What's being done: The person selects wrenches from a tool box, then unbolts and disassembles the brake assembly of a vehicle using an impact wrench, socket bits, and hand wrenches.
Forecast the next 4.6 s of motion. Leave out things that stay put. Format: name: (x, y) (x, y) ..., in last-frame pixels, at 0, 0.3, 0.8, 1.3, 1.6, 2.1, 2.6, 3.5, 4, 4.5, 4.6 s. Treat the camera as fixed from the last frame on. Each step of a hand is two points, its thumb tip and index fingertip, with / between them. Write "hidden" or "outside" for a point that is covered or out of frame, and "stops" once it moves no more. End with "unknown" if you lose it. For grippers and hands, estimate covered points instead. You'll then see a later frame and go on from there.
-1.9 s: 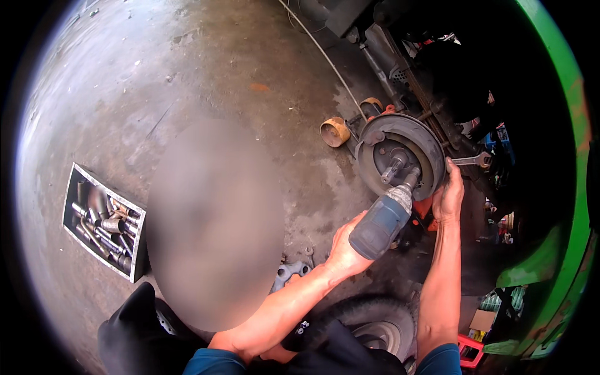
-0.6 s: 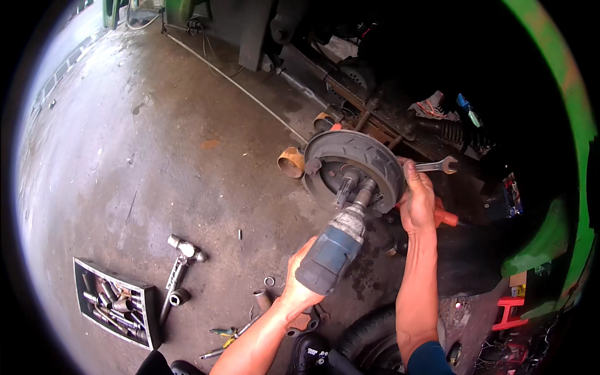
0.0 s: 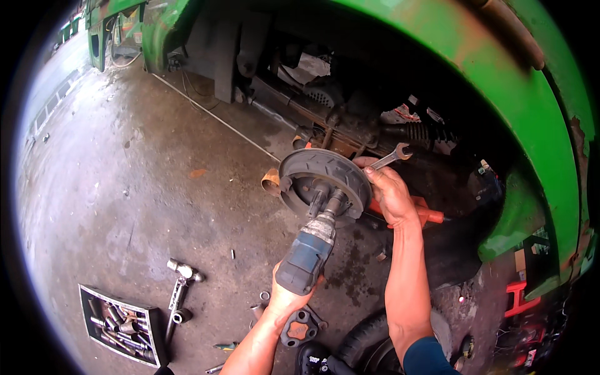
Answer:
blue cordless impact wrench: (308, 254) (304, 253) (304, 253) (306, 254) (306, 253) (311, 254) (317, 252) (319, 254) (322, 256) (334, 253) (328, 255)
silver open-end wrench: (384, 160) (400, 147) (404, 166) (397, 167) (391, 166) (385, 162) (393, 160) (397, 166) (401, 170) (411, 185) (406, 182)
left hand: (321, 276)/(316, 262) (319, 273)/(314, 261) (319, 272)/(315, 261) (322, 273)/(317, 260) (321, 273)/(318, 260) (325, 274)/(318, 253) (326, 268)/(320, 249) (331, 269)/(322, 253) (337, 272)/(327, 251) (335, 265)/(324, 246) (333, 266)/(322, 247)
right hand: (370, 165)/(356, 164) (389, 158)/(385, 150) (406, 211)/(405, 164) (405, 162)/(396, 157) (399, 159)/(385, 156) (377, 165)/(365, 165) (410, 151)/(391, 147) (382, 163)/(369, 166) (384, 167)/(372, 165) (392, 162)/(374, 161) (385, 159)/(370, 158)

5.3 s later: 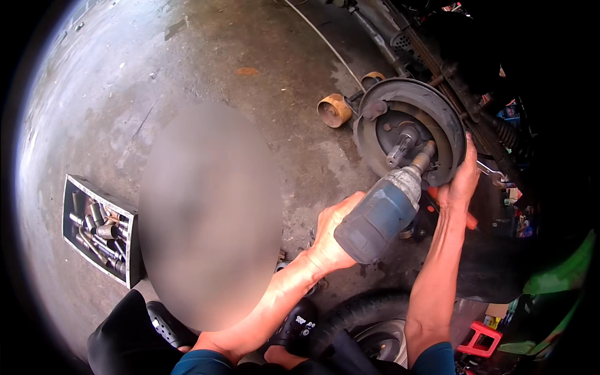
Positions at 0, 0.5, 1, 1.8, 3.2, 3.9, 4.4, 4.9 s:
blue cordless impact wrench: (382, 215) (322, 221) (251, 223) (241, 249) (195, 245) (310, 205) (316, 198) (321, 193)
silver open-end wrench: (487, 170) (474, 144) (460, 224) (322, 242) (317, 232) (437, 199) (366, 239) (372, 217)
left hand: (382, 234)/(376, 208) (340, 253)/(340, 236) (258, 247)/(263, 243) (251, 272)/(258, 266) (206, 271)/(222, 253) (331, 241)/(332, 227) (339, 229)/(340, 225) (337, 226)/(337, 213)
right hand: (469, 135)/(456, 126) (451, 132)/(446, 123) (434, 196)/(440, 196) (311, 234)/(295, 238) (305, 233)/(307, 230) (428, 182)/(425, 172) (361, 239)/(364, 219) (374, 209)/(379, 198)

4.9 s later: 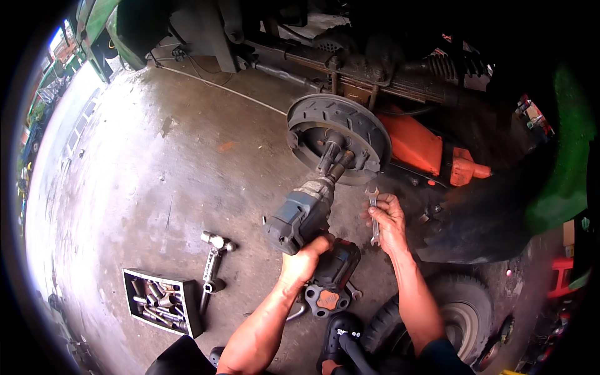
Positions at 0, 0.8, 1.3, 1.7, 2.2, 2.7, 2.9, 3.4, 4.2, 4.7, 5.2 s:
blue cordless impact wrench: (302, 217) (302, 219) (307, 220) (309, 217) (317, 222) (323, 229) (318, 224) (322, 229) (298, 220) (268, 270) (254, 282)
silver open-end wrench: (374, 217) hidden hidden (378, 184) (376, 187) hidden hidden hidden hidden (351, 242) (344, 230)
left hand: (327, 239)/(325, 228) (326, 241)/(319, 225) (326, 241)/(322, 224) (325, 243)/(320, 225) (331, 245)/(326, 226) (332, 245)/(325, 225) (321, 240)/(317, 223) (323, 239)/(310, 220) (312, 248)/(312, 233) (282, 289)/(286, 285) (264, 295)/(274, 288)
right hand: (372, 209)/(373, 197) (369, 186)/(363, 178) (381, 175)/(375, 169) (384, 176)/(380, 183) (377, 177)/(371, 179) (370, 179)/(363, 169) (371, 175)/(366, 163) (371, 176)/(367, 166) (370, 179)/(365, 168) (351, 241)/(348, 220) (343, 234)/(344, 218)

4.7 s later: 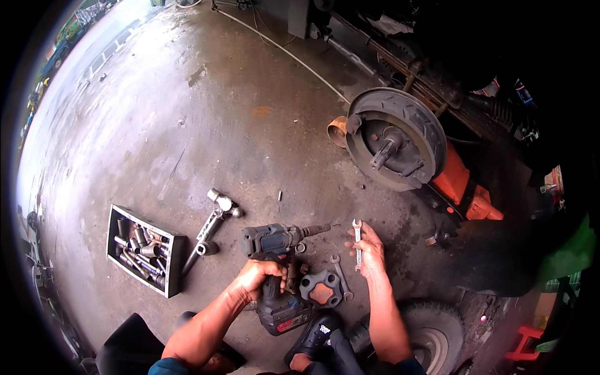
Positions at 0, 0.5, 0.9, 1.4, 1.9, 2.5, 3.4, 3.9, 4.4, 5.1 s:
blue cordless impact wrench: (274, 248) (253, 256) (233, 256) (240, 254) (312, 202) (320, 193) (332, 199) (334, 201) (359, 221) (358, 208)
silver open-end wrench: (358, 245) (353, 231) (348, 170) (331, 243) (369, 263) (385, 217) (348, 189) (323, 170) (346, 175) (165, 252)
left hand: (283, 272)/(287, 269) (260, 273)/(271, 268) (244, 273)/(255, 267) (249, 272)/(261, 265) (314, 244)/(314, 226) (342, 220)/(341, 207) (340, 224)/(327, 188) (332, 217)/(327, 184) (310, 233)/(335, 187) (181, 266)/(172, 258)
right hand: (359, 244)/(361, 222) (352, 235)/(357, 220) (349, 174)/(349, 165) (335, 245)/(333, 234) (372, 250)/(370, 241) (393, 201)/(392, 190) (340, 176)/(330, 171) (337, 193)/(333, 183) (303, 229)/(327, 210) (326, 204)/(331, 196)

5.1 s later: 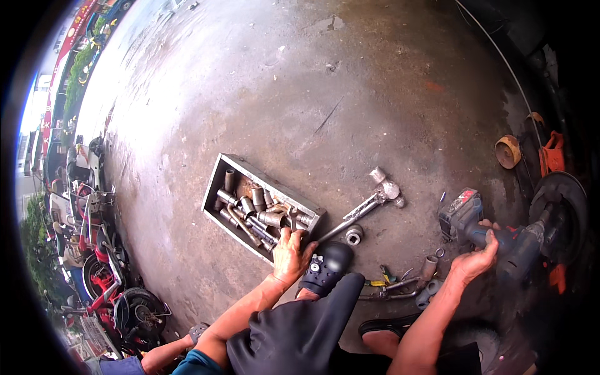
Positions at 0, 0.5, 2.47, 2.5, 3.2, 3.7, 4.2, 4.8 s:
blue cordless impact wrench: (514, 248) (511, 253) (503, 257) (499, 256) (502, 230) (508, 267) (509, 270) (500, 269)
silver open-end wrench: (292, 223) (253, 181) (316, 111) (307, 109) (333, 74) (337, 97) (349, 127) (470, 130)
metal tool box of sockets: (261, 211) (232, 193) (208, 166) stops
left hand: (311, 242)/(302, 232) (270, 199)/(261, 191) (316, 141)/(321, 133) (315, 136)/(320, 130) (340, 87)/(341, 75) (341, 118)/(327, 107) (346, 133)/(340, 122) (463, 132)/(468, 126)
right hand: (494, 233)/(494, 222) (489, 238)/(492, 227) (486, 237)/(487, 234) (487, 236)/(486, 233) (495, 232)/(497, 236) (496, 247)/(486, 239) (493, 257)/(483, 247) (490, 247)/(488, 241)

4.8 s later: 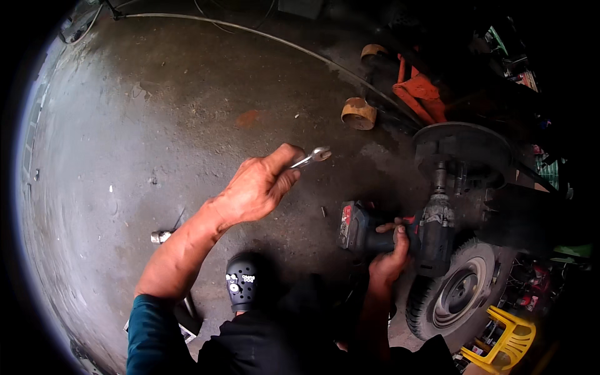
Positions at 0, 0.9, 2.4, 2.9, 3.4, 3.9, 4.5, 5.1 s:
blue cordless impact wrench: (429, 236) (417, 223) (409, 224) (394, 221) (392, 217) (378, 216) (380, 220) (384, 219)
silver open-end wrench: (302, 162) (405, 113) (397, 108) (384, 127) (377, 102) (377, 120) hidden hidden
left hand: (295, 173)/(297, 159) (403, 122)/(415, 128) (442, 110)/(440, 99) (430, 99)/(425, 99) (421, 91)/(417, 84) (415, 92)/(415, 100) (432, 106)/(430, 110) (431, 103)/(428, 107)
right hand: (404, 229)/(399, 219) (391, 219)/(397, 210) (389, 225)/(398, 210) (373, 215)/(383, 204) (369, 215)/(377, 206) (353, 206)/(363, 197) (353, 210)/(369, 204) (364, 213)/(371, 210)

